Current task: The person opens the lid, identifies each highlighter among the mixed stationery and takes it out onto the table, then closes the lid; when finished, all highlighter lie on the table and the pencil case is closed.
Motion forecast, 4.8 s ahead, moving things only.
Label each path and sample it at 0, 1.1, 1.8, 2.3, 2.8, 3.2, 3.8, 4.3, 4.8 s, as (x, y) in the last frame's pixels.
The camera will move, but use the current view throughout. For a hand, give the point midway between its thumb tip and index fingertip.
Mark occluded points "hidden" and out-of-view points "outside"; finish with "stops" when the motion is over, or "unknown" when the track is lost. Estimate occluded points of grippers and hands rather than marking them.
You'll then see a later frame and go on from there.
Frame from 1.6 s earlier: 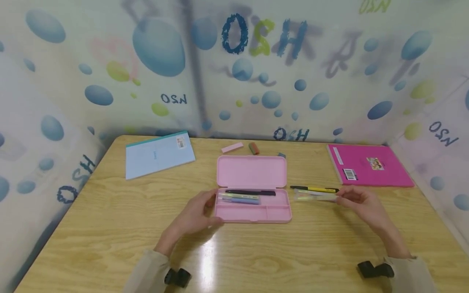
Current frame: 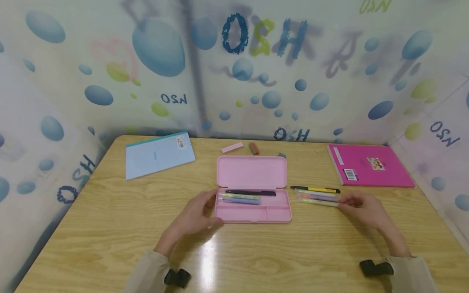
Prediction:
right hand: (335, 205) (288, 183) (265, 187) (256, 201) (252, 205) stops

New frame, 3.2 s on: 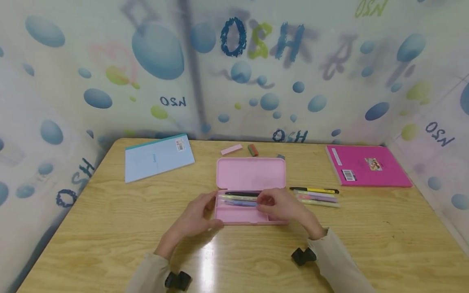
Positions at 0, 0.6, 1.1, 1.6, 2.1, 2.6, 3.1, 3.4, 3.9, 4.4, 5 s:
blue highlighter: (240, 203) (240, 206) (239, 207) (239, 207) (239, 207) (243, 203) (248, 196) (252, 190) (261, 180) (285, 176) (309, 187)
right hand: (254, 207) (254, 207) (252, 207) (251, 207) (252, 206) (255, 200) (260, 190) (266, 183) (275, 174) (301, 173) (327, 184)

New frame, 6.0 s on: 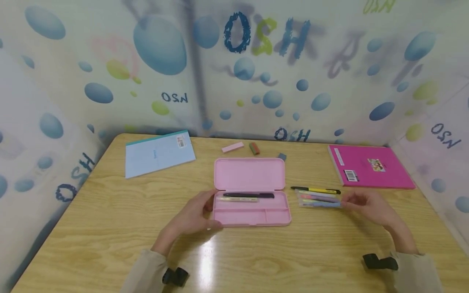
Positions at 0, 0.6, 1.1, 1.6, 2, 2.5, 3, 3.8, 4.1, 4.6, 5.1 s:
right hand: (338, 203) (336, 210) (344, 194) (325, 182) (282, 182) (256, 190) (254, 197) (250, 206) (250, 208) (251, 207) (252, 200)

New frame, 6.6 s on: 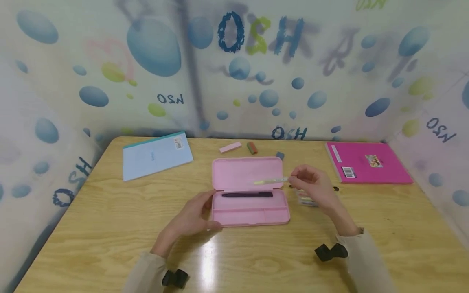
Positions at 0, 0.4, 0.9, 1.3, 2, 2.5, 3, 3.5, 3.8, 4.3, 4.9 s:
pale yellow highlighter: (272, 181) (299, 184) (320, 191) (319, 206) (319, 208) (317, 209) (317, 210) (318, 212) (322, 212) stops
right hand: (288, 178) (315, 182) (339, 189) (340, 201) (337, 206) (336, 210) (335, 211) (336, 209) (336, 199) (316, 168) (277, 175)

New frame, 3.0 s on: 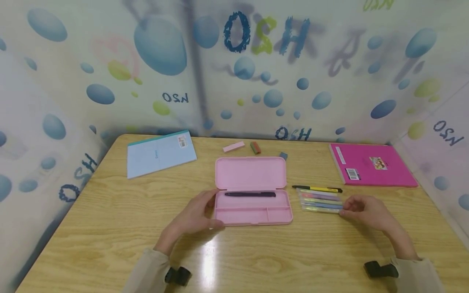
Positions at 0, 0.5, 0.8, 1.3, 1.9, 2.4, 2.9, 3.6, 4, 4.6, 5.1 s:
right hand: (338, 212) (339, 210) (340, 200) (320, 168) (280, 175) (269, 186) (264, 193) (266, 199) (266, 200) (265, 198) (266, 193)

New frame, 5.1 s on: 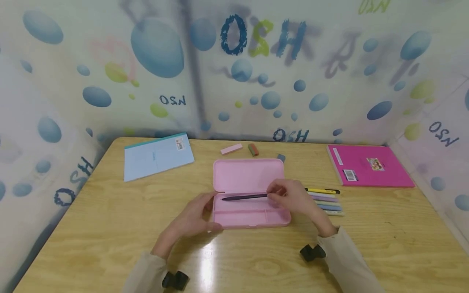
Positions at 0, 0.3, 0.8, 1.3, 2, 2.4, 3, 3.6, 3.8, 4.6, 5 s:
black pen: (247, 197) (246, 196) (247, 199) (252, 196) (296, 199) (320, 208) (324, 212) (325, 216) (325, 217) stops
right hand: (264, 195) (263, 194) (266, 188) (272, 184) (319, 190) (345, 201) (347, 203) (345, 213) (344, 214) (347, 189) (306, 168)

